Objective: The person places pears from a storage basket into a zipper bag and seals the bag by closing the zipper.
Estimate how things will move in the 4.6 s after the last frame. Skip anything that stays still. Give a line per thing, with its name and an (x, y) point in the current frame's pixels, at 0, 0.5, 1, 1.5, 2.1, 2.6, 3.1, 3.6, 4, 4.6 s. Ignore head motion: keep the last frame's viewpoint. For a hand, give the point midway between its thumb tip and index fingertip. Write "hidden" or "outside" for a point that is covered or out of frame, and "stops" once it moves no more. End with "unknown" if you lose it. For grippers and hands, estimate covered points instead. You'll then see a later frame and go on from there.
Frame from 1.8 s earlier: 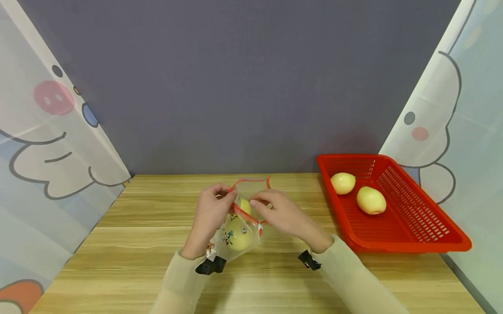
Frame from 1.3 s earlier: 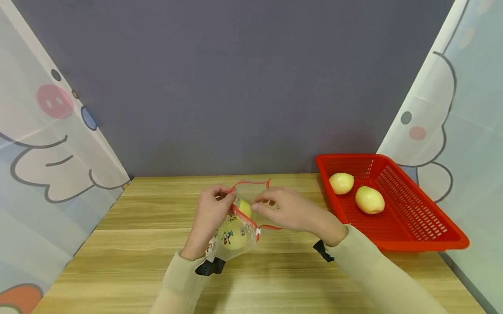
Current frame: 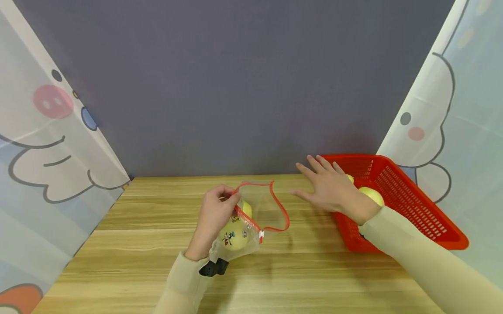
right hand: (296, 179) (312, 169) (329, 164) (347, 167) (358, 179) (362, 186) (364, 201) (362, 205) (360, 196) unknown

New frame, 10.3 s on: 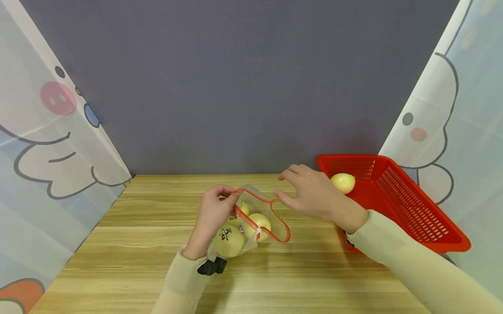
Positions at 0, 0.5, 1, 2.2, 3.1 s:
right hand: (278, 190) (291, 177) (305, 165) (330, 161) (339, 178)

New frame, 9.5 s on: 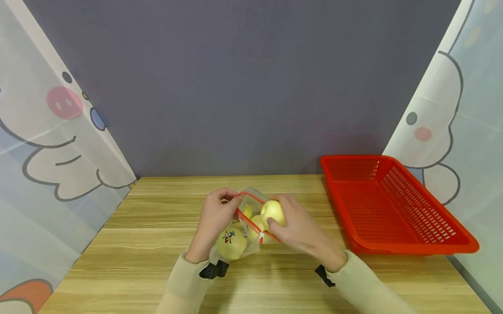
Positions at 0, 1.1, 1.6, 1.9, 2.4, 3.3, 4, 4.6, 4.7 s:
clear zipper bag with red seal: (248, 224) (248, 225) (248, 225) (249, 226) (250, 226) (252, 228) (248, 223) (252, 210) (252, 207)
large yellow pear: (258, 229) (266, 225) (266, 225) (265, 228) (254, 227) (255, 225) (255, 223) (252, 215) (253, 215)
yellow pear: (272, 215) (251, 227) (250, 228) (248, 232) (241, 244) (244, 250) (248, 245) (232, 228) (231, 223)
left hand: (241, 201) (239, 200) (239, 201) (241, 201) (241, 204) (241, 231) (229, 266) (214, 232) (211, 225)
right hand: (268, 214) (270, 206) (266, 212) (268, 206) (276, 190) (276, 186) (281, 186) (294, 183) (295, 182)

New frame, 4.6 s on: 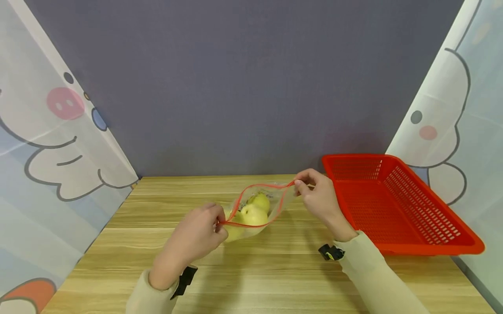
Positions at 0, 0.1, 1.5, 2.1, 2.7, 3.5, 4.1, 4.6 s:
clear zipper bag with red seal: (255, 211) (254, 207) (264, 202) (263, 200) (263, 202) stops
large yellow pear: (254, 216) (255, 216) (266, 215) (268, 213) (268, 213) (262, 215) stops
yellow pear: (234, 229) (233, 224) (238, 208) (239, 214) stops
left hand: (216, 233) (213, 226) (216, 170) (209, 170) (210, 171) (208, 170) stops
right hand: (296, 183) (297, 183) (323, 166) (317, 161) (253, 161) (209, 172) (211, 174) (214, 173)

